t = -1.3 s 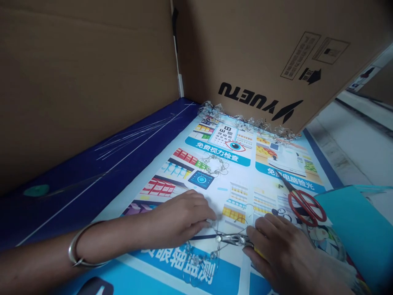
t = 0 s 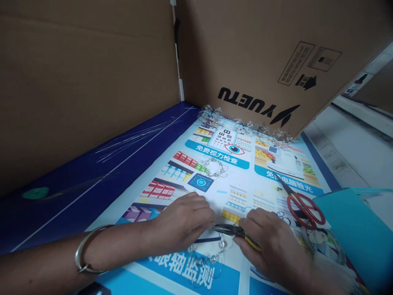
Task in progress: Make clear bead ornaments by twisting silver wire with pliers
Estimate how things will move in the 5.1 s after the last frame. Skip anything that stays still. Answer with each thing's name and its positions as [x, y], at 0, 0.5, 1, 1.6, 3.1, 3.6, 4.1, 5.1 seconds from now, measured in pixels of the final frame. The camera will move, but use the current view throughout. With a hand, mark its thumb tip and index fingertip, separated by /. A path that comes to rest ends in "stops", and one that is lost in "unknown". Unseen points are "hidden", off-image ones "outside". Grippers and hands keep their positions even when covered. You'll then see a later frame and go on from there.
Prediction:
yellow-handled needle-nose pliers: [238, 231] [236, 230] [237, 232] [236, 235] [243, 238] [250, 231] [282, 228] [276, 218]
clear bead and silver wire ring ornament: [206, 246] [206, 243] [206, 246] [204, 252] [207, 243] [207, 235] [207, 222] [207, 222]
left hand: [211, 221]/[211, 227] [210, 220]/[210, 227] [211, 225]/[208, 232] [209, 231]/[206, 240] [208, 225]/[218, 231] [208, 218]/[210, 222] [205, 204]/[209, 206] [207, 205]/[209, 206]
right hand: [239, 237]/[243, 237] [238, 236]/[241, 237] [239, 239]/[242, 240] [238, 242]/[242, 243] [247, 246]/[250, 245] [252, 237]/[256, 236] [285, 236]/[290, 233] [279, 219]/[289, 234]

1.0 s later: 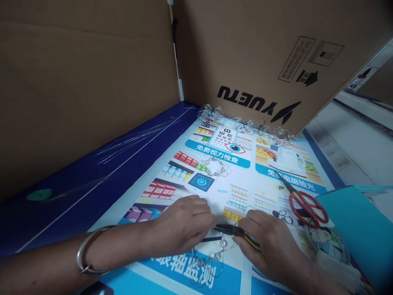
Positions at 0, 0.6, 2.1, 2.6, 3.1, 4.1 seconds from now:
yellow-handled needle-nose pliers: [238, 231] [237, 234] [244, 238] [251, 230] [284, 228] [278, 217]
clear bead and silver wire ring ornament: [207, 246] [205, 251] [208, 242] [208, 235] [208, 222] [208, 222]
left hand: [211, 224]/[209, 232] [210, 230]/[207, 239] [208, 224]/[219, 231] [209, 218]/[210, 222] [205, 204]/[209, 206] [207, 205]/[209, 205]
right hand: [240, 239]/[243, 239] [239, 241]/[243, 243] [248, 245]/[251, 245] [253, 236]/[257, 235] [287, 235]/[292, 232] [281, 218]/[292, 233]

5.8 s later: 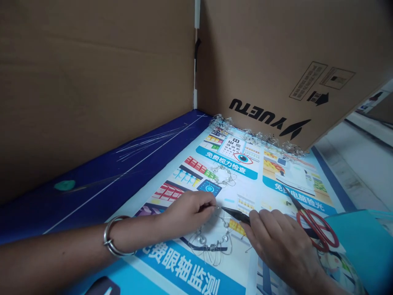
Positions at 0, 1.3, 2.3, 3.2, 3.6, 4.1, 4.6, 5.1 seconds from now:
yellow-handled needle-nose pliers: [244, 218] [244, 215] [244, 214] [246, 214] [247, 210] [249, 209] [246, 213] [243, 218]
left hand: [210, 207]/[214, 214] [215, 210]/[213, 217] [212, 210]/[218, 215] [217, 215]/[219, 218] [217, 212]/[216, 217] [216, 210]/[216, 216] [216, 210]/[219, 215] [214, 208]/[219, 214]
right hand: [250, 226]/[251, 218] [245, 221]/[248, 211] [254, 215]/[250, 212] [259, 217]/[250, 212] [247, 217]/[248, 208] [249, 218]/[248, 209] [246, 219]/[246, 213] [243, 224]/[245, 217]

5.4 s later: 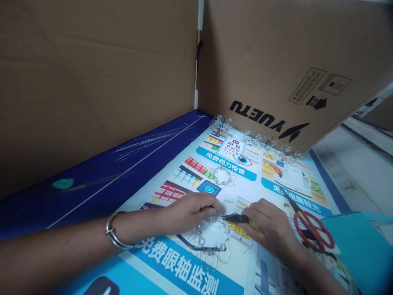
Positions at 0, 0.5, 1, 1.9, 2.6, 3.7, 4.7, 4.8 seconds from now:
yellow-handled needle-nose pliers: [243, 219] [242, 218] [242, 217] [237, 224] [239, 224] [241, 226] [241, 231] [240, 231]
clear bead and silver wire ring ornament: [212, 234] [212, 235] [211, 235] [213, 235] [217, 237] [220, 237] [224, 241] [223, 241]
left hand: [215, 209]/[218, 216] [216, 215]/[220, 220] [217, 214]/[216, 220] [218, 215]/[215, 222] [222, 217]/[217, 226] [222, 220]/[218, 226] [223, 224]/[221, 230] [223, 223]/[221, 230]
right hand: [242, 225]/[242, 218] [243, 222]/[242, 217] [242, 222]/[241, 216] [237, 230]/[239, 223] [239, 229]/[242, 225] [242, 232]/[247, 231] [245, 234]/[247, 237] [244, 234]/[246, 237]

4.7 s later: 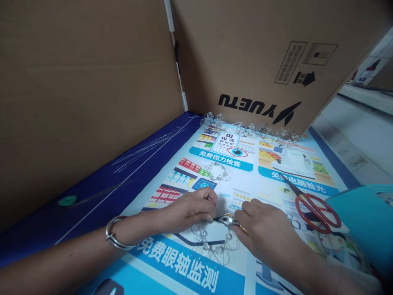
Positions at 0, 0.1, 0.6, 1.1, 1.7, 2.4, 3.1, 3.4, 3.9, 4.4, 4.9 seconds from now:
yellow-handled needle-nose pliers: [233, 221] [233, 221] [236, 222] [232, 221] [252, 221] [242, 237] [242, 233] [239, 230] [235, 227] [233, 230] [233, 231]
clear bead and silver wire ring ornament: [216, 234] [215, 233] [217, 234] [216, 234] [210, 236] [203, 242] [212, 237] [213, 236] [213, 240] [210, 244] [211, 245]
left hand: [213, 217]/[212, 223] [213, 216]/[212, 223] [210, 214]/[207, 221] [208, 217]/[209, 224] [203, 215]/[202, 220] [203, 215]/[197, 222] [208, 216]/[206, 226] [209, 214]/[203, 225] [208, 216]/[206, 224] [206, 214]/[205, 221] [204, 215]/[203, 220]
right hand: [238, 223]/[240, 227] [237, 224]/[239, 227] [241, 226]/[245, 228] [238, 226]/[238, 228] [256, 226]/[258, 222] [247, 242]/[247, 240] [247, 236]/[249, 237] [246, 235]/[246, 234] [239, 232]/[240, 232] [239, 235]/[240, 238] [244, 235]/[237, 229]

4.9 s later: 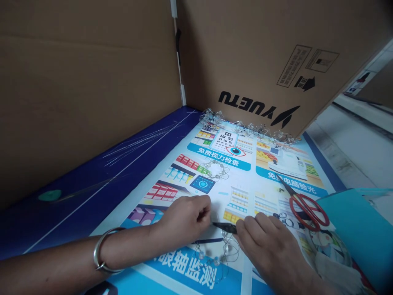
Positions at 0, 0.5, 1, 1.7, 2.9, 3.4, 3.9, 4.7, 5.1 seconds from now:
yellow-handled needle-nose pliers: [233, 229] [236, 229] [240, 228] [244, 226] [235, 234] [232, 234] [237, 231] stops
clear bead and silver wire ring ornament: [212, 243] [207, 248] [210, 244] [208, 241] [211, 251] [210, 252] [211, 247] [207, 243] [206, 244]
left hand: [205, 214]/[204, 219] [209, 217]/[208, 223] [210, 214]/[209, 220] [209, 216]/[208, 221] [208, 220]/[206, 224] [204, 222]/[205, 224] [210, 219]/[208, 223] stops
right hand: [245, 233]/[238, 228] [241, 233]/[241, 231] [244, 232]/[243, 227] [247, 231]/[246, 225] [244, 239]/[247, 247] [245, 239]/[244, 247] [243, 236]/[243, 236] [240, 235]/[241, 231] [240, 235]/[239, 231]

